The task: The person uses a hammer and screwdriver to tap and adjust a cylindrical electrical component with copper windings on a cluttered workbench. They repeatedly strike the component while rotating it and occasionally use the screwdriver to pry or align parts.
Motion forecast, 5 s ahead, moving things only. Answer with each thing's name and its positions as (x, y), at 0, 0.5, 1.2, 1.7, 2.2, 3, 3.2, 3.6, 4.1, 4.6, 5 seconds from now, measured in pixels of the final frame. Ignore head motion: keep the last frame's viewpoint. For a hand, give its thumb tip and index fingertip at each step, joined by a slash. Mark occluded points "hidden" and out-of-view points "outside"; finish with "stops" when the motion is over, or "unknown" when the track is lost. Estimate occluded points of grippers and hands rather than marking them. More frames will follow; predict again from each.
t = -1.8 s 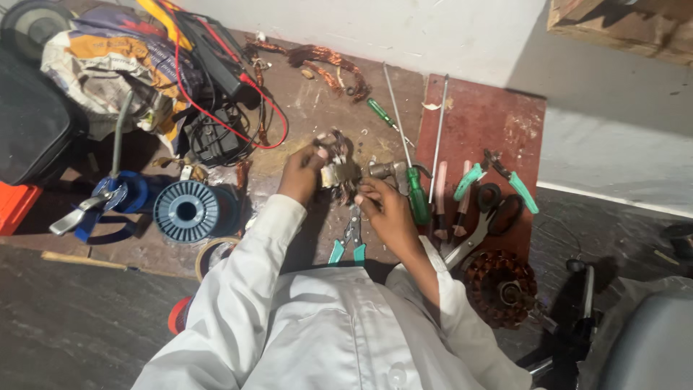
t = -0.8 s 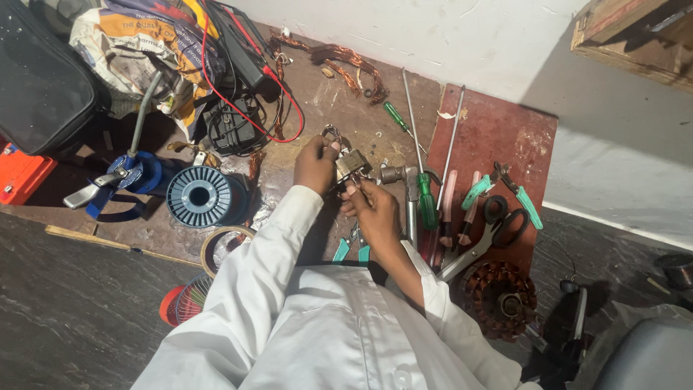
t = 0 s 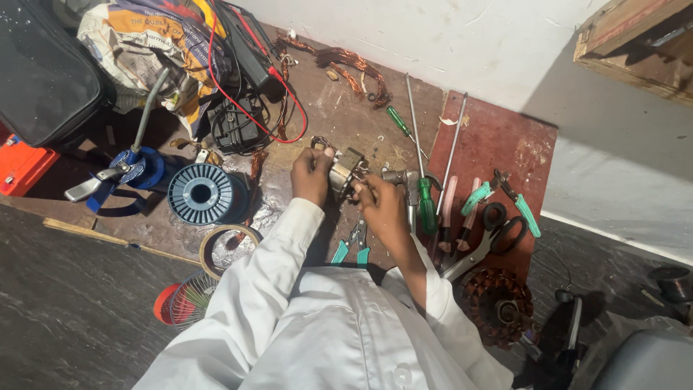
small motor stator with copper windings: (344, 170) (348, 173) (349, 172) (348, 180) (349, 183) (339, 174) (335, 146) (319, 103) (321, 95) (324, 115) (338, 132)
long green-handled screwdriver: (419, 154) (419, 154) (418, 155) (411, 154) (410, 151) (410, 151) (410, 148) (419, 178) (394, 233) (392, 247) (395, 246)
left hand: (332, 142)/(330, 152) (338, 154)/(337, 155) (334, 159)/(327, 154) (329, 185)/(317, 187) (341, 190)/(337, 157) (347, 165)/(340, 164) (332, 155)/(327, 131) (348, 113)/(297, 89) (344, 105)/(298, 79) (346, 128)/(305, 103) (360, 149)/(318, 116)
right hand: (358, 187)/(356, 185) (426, 189)/(430, 187) (413, 224)/(432, 202) (399, 207)/(413, 188) (351, 213)/(351, 216) (398, 197)/(395, 188) (403, 183)/(431, 162) (424, 243)/(432, 233) (406, 284)/(414, 266) (403, 297)/(414, 279) (412, 294)/(419, 286)

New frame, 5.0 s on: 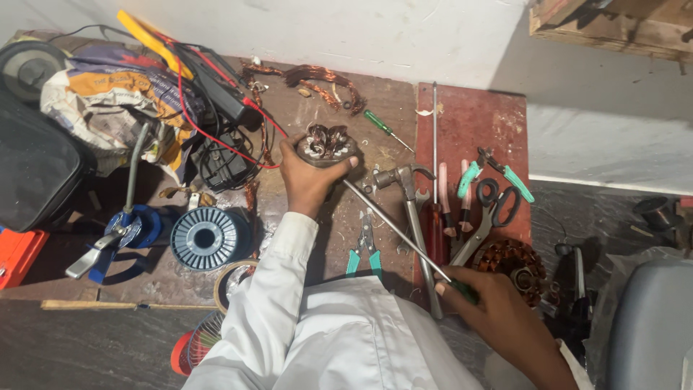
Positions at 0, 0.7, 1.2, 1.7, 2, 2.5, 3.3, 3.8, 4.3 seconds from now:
small motor stator with copper windings: (326, 147) (337, 147) (344, 135) (335, 141) (324, 130) (324, 129) (331, 122) (333, 130) (348, 138)
long green-handled screwdriver: (413, 245) (401, 247) (391, 231) (392, 242) (389, 246) (404, 224) stops
metal claw hammer: (416, 222) (416, 222) (416, 222) (416, 222) (416, 222) (419, 224) (449, 223) (468, 204) (458, 217)
left hand: (352, 159)/(303, 136) (364, 166)/(311, 136) (373, 156)/(324, 117) (362, 162)/(317, 125) (351, 150)/(304, 111) (348, 148)/(301, 111) (360, 137)/(314, 110) (360, 145)/(314, 123) (374, 159)/(328, 131)
right hand: (437, 286)/(440, 276) (421, 297)/(423, 261) (390, 273)/(390, 231) (398, 291)/(400, 275) (388, 290)/(396, 296) (399, 220)/(408, 225) (415, 216)/(418, 201) (443, 208)/(442, 205) (435, 220)/(433, 220)

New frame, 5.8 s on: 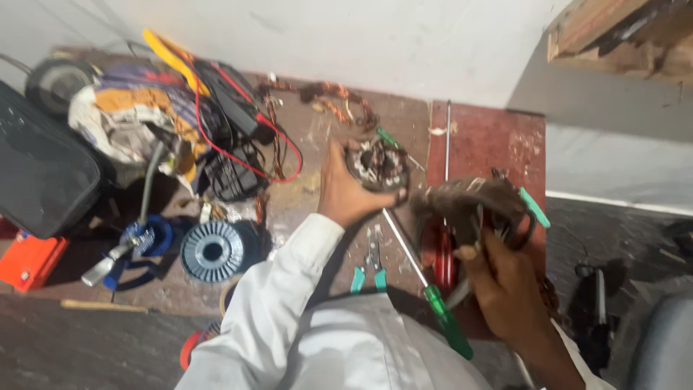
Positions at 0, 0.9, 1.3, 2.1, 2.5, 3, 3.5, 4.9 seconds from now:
small motor stator with copper windings: (377, 166) (374, 160) (351, 154) (347, 173) (359, 187) (359, 199) (358, 201) (346, 212)
long green-handled screwdriver: (422, 277) (422, 277) (422, 277) (422, 277) (422, 277) (422, 277) (422, 277) (459, 206)
metal claw hammer: (487, 249) (455, 267) (454, 258) (416, 260) (409, 255) stops
left hand: (399, 190)/(352, 148) (397, 184)/(353, 146) (378, 168)/(325, 142) (342, 169)/(321, 151) (355, 179)/(340, 168) (383, 225)/(340, 179) (385, 224)/(331, 180) (361, 248)/(321, 183)
right hand: (465, 250)/(463, 241) (443, 261)/(452, 263) (439, 243)/(444, 260) (397, 231)/(406, 251) (407, 214)/(396, 211) (379, 231)/(371, 235) (381, 232)/(370, 234) (465, 198)/(467, 193)

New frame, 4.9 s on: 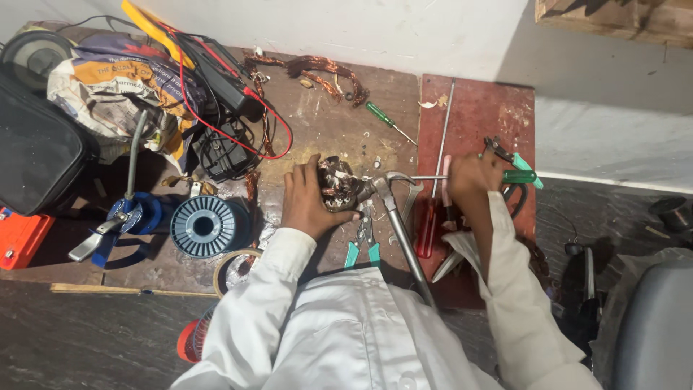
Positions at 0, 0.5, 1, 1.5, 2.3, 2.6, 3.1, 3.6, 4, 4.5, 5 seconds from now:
long green-handled screwdriver: (450, 178) (488, 161) (424, 258) (418, 249) (407, 241) (406, 236) (403, 240) (402, 244) (403, 243) (443, 244) (445, 236)
left hand: (354, 220)/(311, 155) (328, 227)/(327, 160) (355, 208)/(316, 164) (357, 212)/(311, 148) (348, 180)/(320, 160) (349, 176)/(320, 164) (349, 177)/(319, 165) (349, 176)/(320, 165) (349, 176)/(321, 164) (365, 198)/(293, 161) (352, 207)/(321, 160)
right hand: (456, 169)/(458, 164) (501, 152)/(504, 161) (434, 272)/(434, 272) (428, 261)/(428, 271) (412, 252)/(410, 260) (413, 251)/(418, 269) (409, 257)/(405, 265) (405, 258)/(401, 266) (405, 256)/(402, 268) (441, 246)/(444, 254) (431, 239)/(435, 232)

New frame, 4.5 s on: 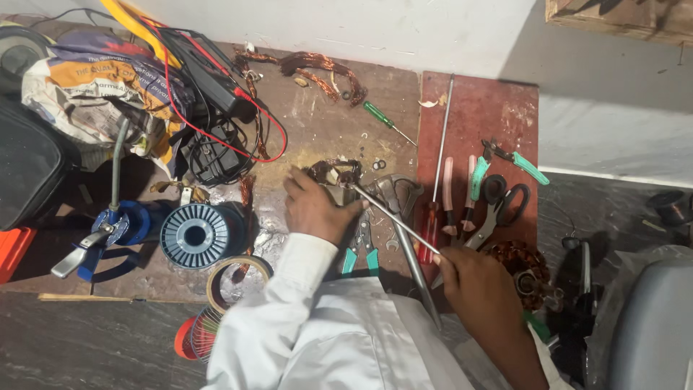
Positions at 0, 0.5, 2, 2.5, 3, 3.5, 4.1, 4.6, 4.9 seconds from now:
small motor stator with copper windings: (337, 182) (347, 189) (342, 193) (341, 192) (348, 193) (342, 197) (335, 202) stops
long green-handled screwdriver: (444, 258) (447, 251) (438, 191) (439, 199) (468, 231) (396, 174) stops
left hand: (363, 205)/(288, 167) (350, 213)/(318, 166) (346, 211)/(331, 171) (343, 212)/(329, 172) (352, 207)/(331, 167) (338, 232)/(339, 165) (319, 216)/(333, 179) (322, 212)/(336, 181) (326, 213)/(334, 181)
right hand: (442, 258)/(445, 266) (432, 252)/(436, 244) (418, 201)/(431, 202) (419, 210)/(429, 213) (464, 236)/(474, 239) (406, 198)/(405, 178) (334, 228)/(351, 186) (350, 203)/(347, 184) (352, 191)/(348, 183)

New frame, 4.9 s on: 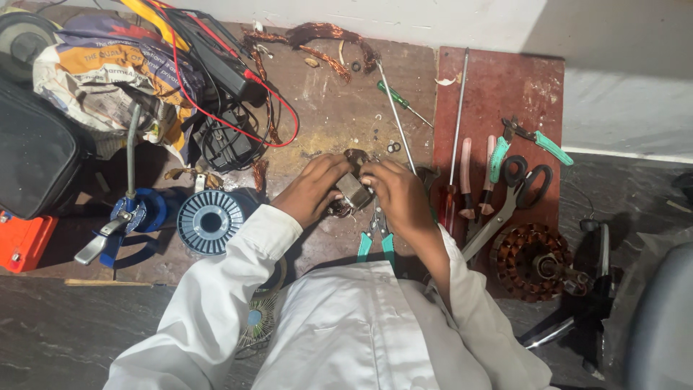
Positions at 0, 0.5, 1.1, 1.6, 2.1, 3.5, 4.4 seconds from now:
small motor stator with copper windings: (352, 187) (358, 185) (351, 179) (350, 177) (352, 172) (359, 172) (361, 178)
long green-handled screwdriver: (408, 155) (408, 155) (408, 155) (410, 152) (424, 165) (436, 245) (411, 241)
left hand: (340, 198)/(349, 165) (347, 197)/(356, 171) (338, 191)/(339, 165) (341, 195)/(334, 167) (367, 182)/(323, 151) (382, 197)/(335, 155) (374, 206)/(342, 151)
right hand: (368, 175)/(363, 167) (391, 176)/(385, 157) (350, 205)/(347, 222) (409, 195)/(415, 187) (432, 223)/(433, 228) (459, 289)/(466, 282) (430, 280)/(424, 292)

